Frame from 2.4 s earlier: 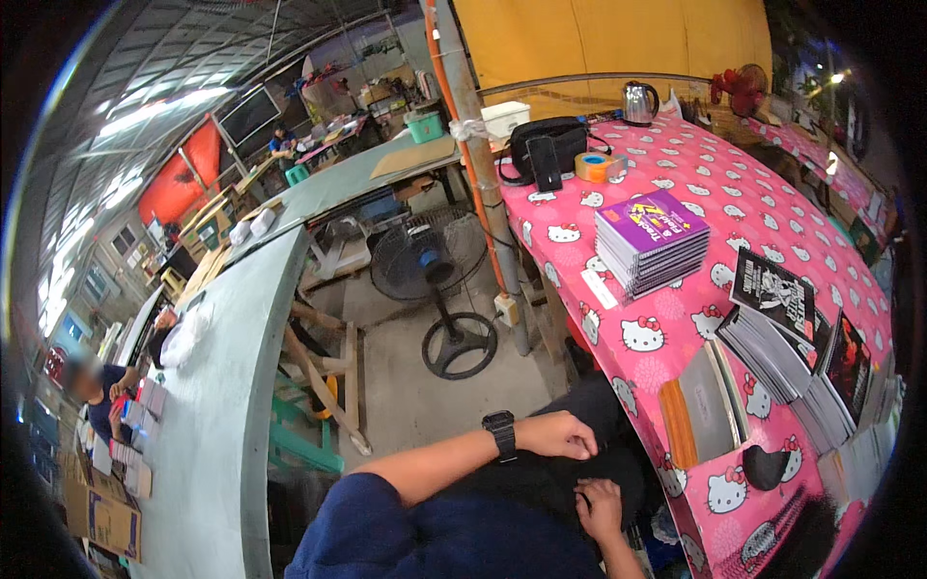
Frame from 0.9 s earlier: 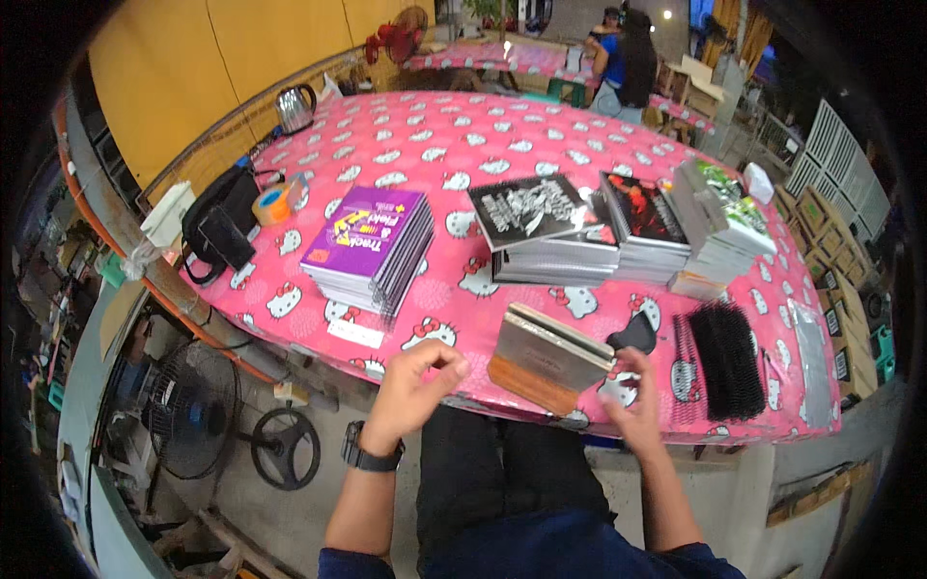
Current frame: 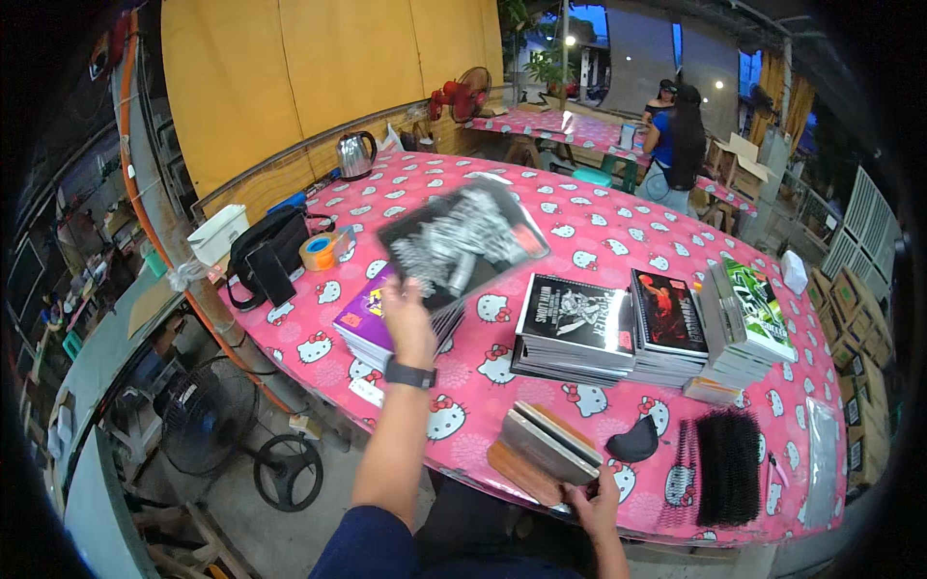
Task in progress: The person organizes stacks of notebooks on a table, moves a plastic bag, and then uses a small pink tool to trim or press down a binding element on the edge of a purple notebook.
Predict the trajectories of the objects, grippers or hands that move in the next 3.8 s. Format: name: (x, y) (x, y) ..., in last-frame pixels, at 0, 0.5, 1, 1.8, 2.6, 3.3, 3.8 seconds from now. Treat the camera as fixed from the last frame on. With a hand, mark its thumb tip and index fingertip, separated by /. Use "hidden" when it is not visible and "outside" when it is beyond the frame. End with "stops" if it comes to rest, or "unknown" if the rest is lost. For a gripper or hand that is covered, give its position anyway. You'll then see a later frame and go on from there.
black Jiujitsu Fighter notebook: (463, 243) (388, 300) stops
left hand: (412, 279)/(406, 273) (356, 329)/(335, 326) (336, 303)/(348, 300) (322, 324)/(346, 309) (330, 303)/(353, 301) (364, 360)/(378, 362) (320, 322)/(316, 317)
right hand: (565, 487)/(588, 473) (588, 478)/(619, 448) (463, 285)/(474, 281) (469, 287)/(456, 297) (429, 334)/(419, 331) (463, 286)/(464, 302) (456, 267)/(452, 267)

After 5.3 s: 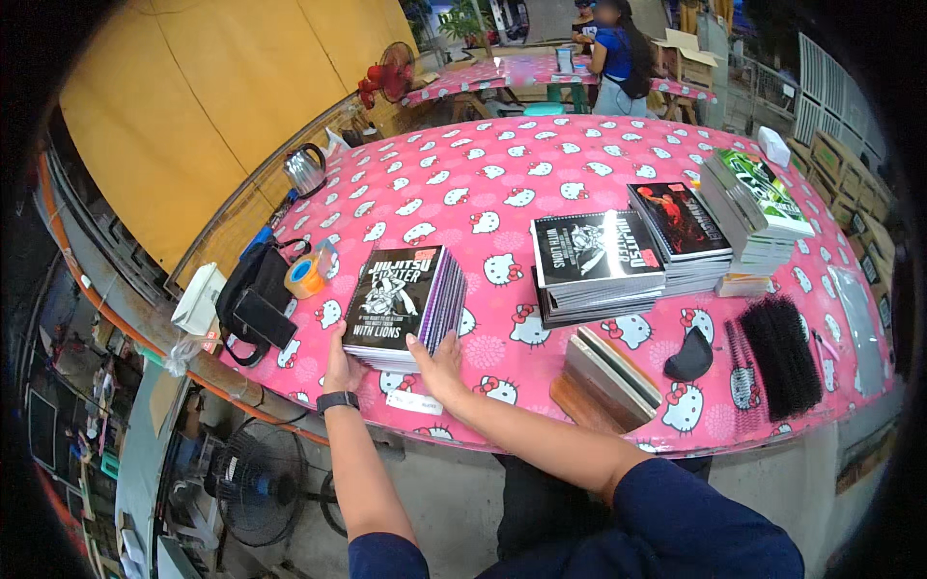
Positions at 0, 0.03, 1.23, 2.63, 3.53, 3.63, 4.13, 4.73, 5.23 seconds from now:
black Jiujitsu Fighter notebook: (595, 248) (595, 248) (587, 316) (604, 358) (616, 351) (606, 354) (610, 349) (598, 352) (594, 350)
black spiral coil: hidden hidden hidden hidden (744, 364) (747, 361) (713, 388) (701, 410) (697, 382)
left hand: (340, 323)/(365, 319) (343, 322)/(367, 319) (515, 326)/(523, 311) (494, 350)/(512, 324) (670, 387)/(647, 322) (673, 385)/(662, 340) (664, 377)/(664, 363) (668, 386)/(665, 370) (666, 369)/(662, 359)
right hand: (407, 337)/(454, 333) (409, 338)/(456, 333) (626, 338)/(609, 321) (655, 388)/(651, 353) (754, 335)/(754, 326) (755, 339)/(753, 328) (698, 377)/(688, 363) (692, 369)/(687, 345) (668, 379)/(685, 339)

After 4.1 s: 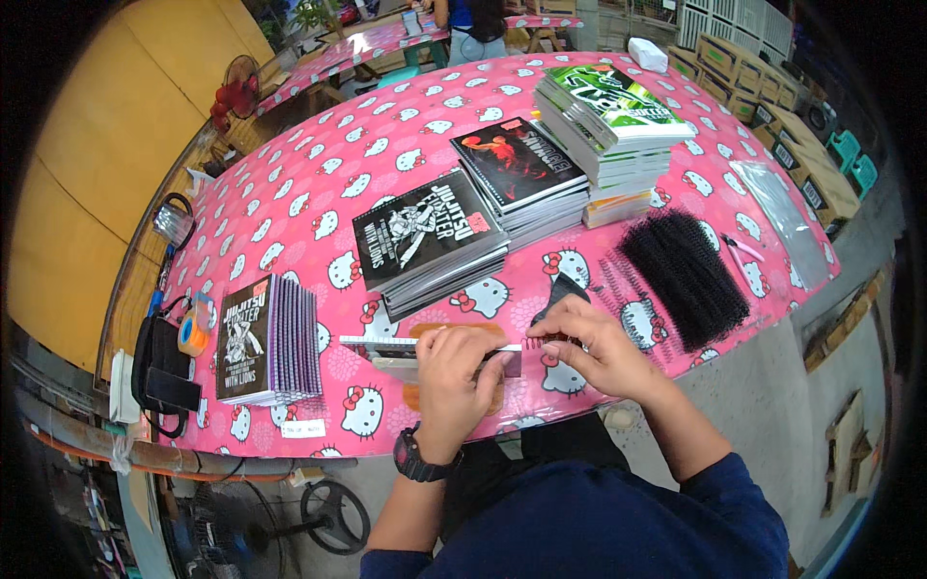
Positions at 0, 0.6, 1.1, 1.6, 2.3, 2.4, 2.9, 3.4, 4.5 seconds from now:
black rubber pad: (563, 297) (563, 297) (553, 305) (570, 306) (533, 306) (543, 306) (530, 336) (507, 330) (453, 318)
black spiral coil: (579, 352) (578, 374) (558, 347) (566, 342) (571, 343) (568, 350) (562, 355) (550, 352) (492, 345)
left hand: (508, 356)/(501, 342) (518, 363)/(510, 347) (511, 345)/(506, 334) (514, 345)/(510, 331) (520, 353)/(514, 334) (507, 360)/(496, 333) (486, 370)/(456, 317) (474, 359)/(432, 310) (415, 352)/(355, 318)
right hand: (549, 348)/(535, 333) (552, 331)/(543, 303) (550, 333)/(556, 286) (591, 319)/(565, 292) (583, 293)/(532, 299) (599, 295)/(534, 307) (546, 352)/(513, 332) (514, 341)/(491, 320) (467, 332)/(458, 310)

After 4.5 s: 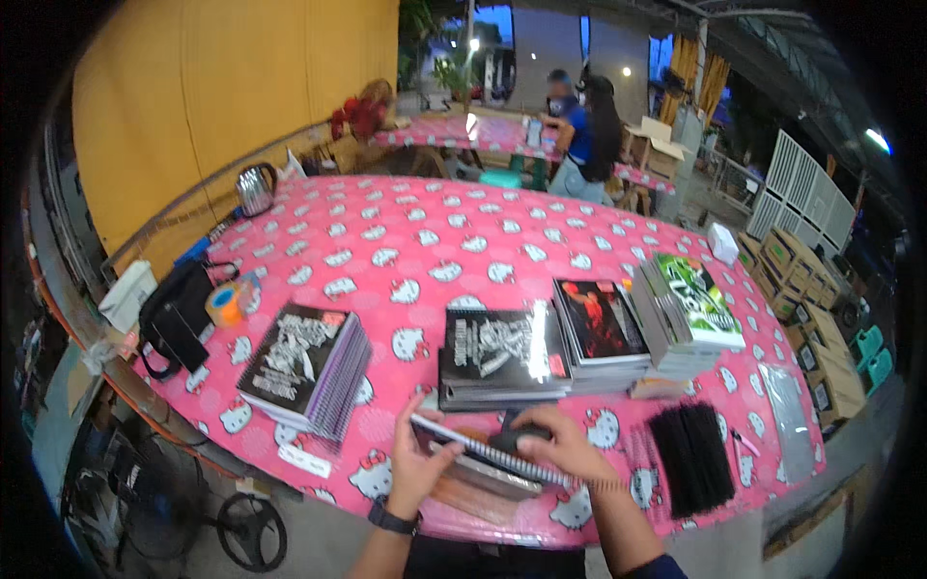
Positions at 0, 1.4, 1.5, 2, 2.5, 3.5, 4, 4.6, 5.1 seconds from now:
black Jiujitsu Fighter notebook: (294, 356) (294, 356) (294, 356) (294, 356) (294, 356) hidden hidden hidden (314, 321)
black Jiujitsu Fighter notebook: (485, 453) (509, 462) (536, 477) (540, 480) (529, 425) (294, 358) (311, 350) (282, 360) (279, 370)
wooden binding stand: (485, 481) (485, 481) (485, 481) (485, 481) (485, 481) (474, 476) (517, 473) (507, 476) (506, 478)
black spiral coil: (533, 469) (520, 458) (548, 469) (543, 468) (540, 363) (326, 369) (341, 359) (321, 362) (325, 376)
left hand: (464, 450)/(421, 398) (453, 440)/(452, 422) (481, 452)/(484, 432) (535, 475)/(533, 463) (449, 425)/(422, 390) (338, 321)/(310, 287) (278, 324)/(273, 322) (279, 336)/(266, 340) (263, 346)/(262, 345)
right hand: (525, 453)/(517, 431) (528, 447)/(526, 415) (549, 462)/(547, 425) (541, 483)/(552, 466) (660, 422)/(639, 382) (505, 489)/(503, 455) (553, 484)/(556, 449) (570, 477)/(574, 463) (522, 487)/(523, 478)

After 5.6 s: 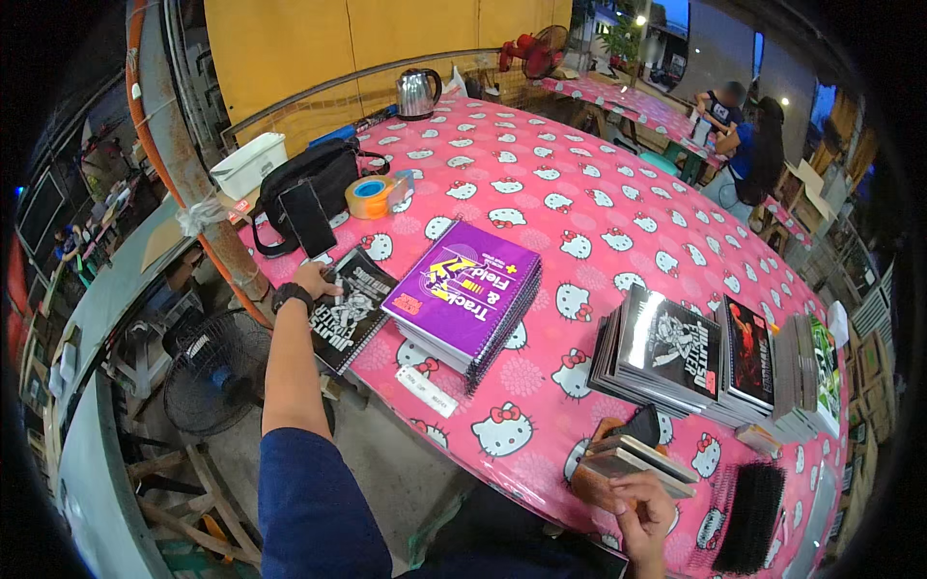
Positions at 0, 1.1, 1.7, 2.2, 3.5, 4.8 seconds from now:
wooden binding stand: (630, 472) (576, 447) (604, 458) (636, 472) (653, 464) hidden
small pink cutter pliers: hidden (782, 531) (814, 532) (725, 538) (774, 549) (773, 547)
left hand: (341, 292)/(327, 273) (407, 390)/(387, 365) (574, 475)/(575, 433) (624, 488)/(629, 454) (596, 460)/(600, 441) (626, 471)/(625, 453)
right hand: (617, 504)/(620, 495) (782, 522)/(797, 519) (804, 546)/(804, 523) (704, 551)/(729, 517) (770, 554)/(768, 554) (747, 554)/(755, 553)

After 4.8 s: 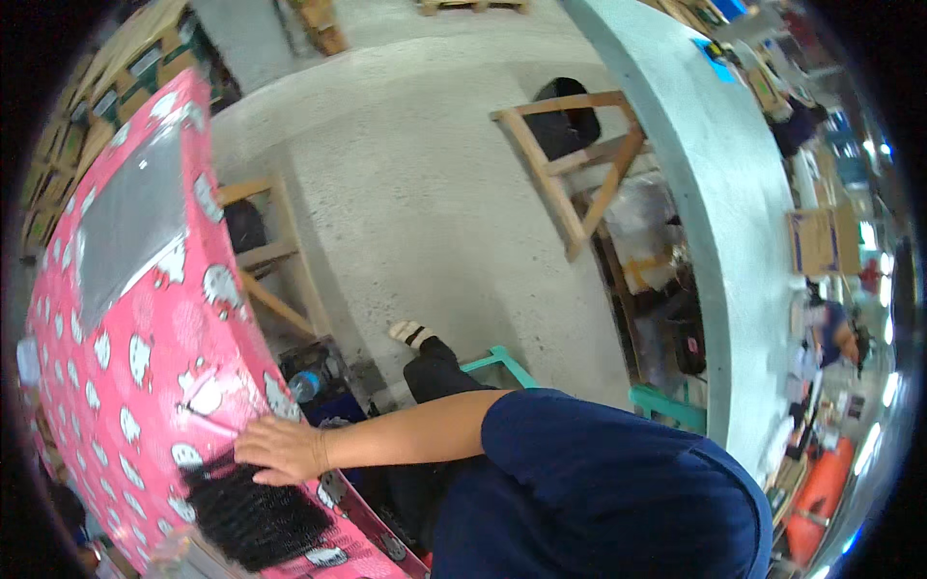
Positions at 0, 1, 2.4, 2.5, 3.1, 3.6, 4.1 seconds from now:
left hand: (355, 561)/(348, 566) (361, 469)/(363, 470) (329, 34)/(327, 43) (356, 16)/(356, 24) (343, 36)/(343, 41) (215, 96)/(214, 103) (135, 206)/(138, 201)
right hand: (264, 486)/(244, 461) (518, 326)/(526, 326) (501, 29)/(501, 33) (511, 31)/(514, 35) outside outside (216, 47)/(220, 47)

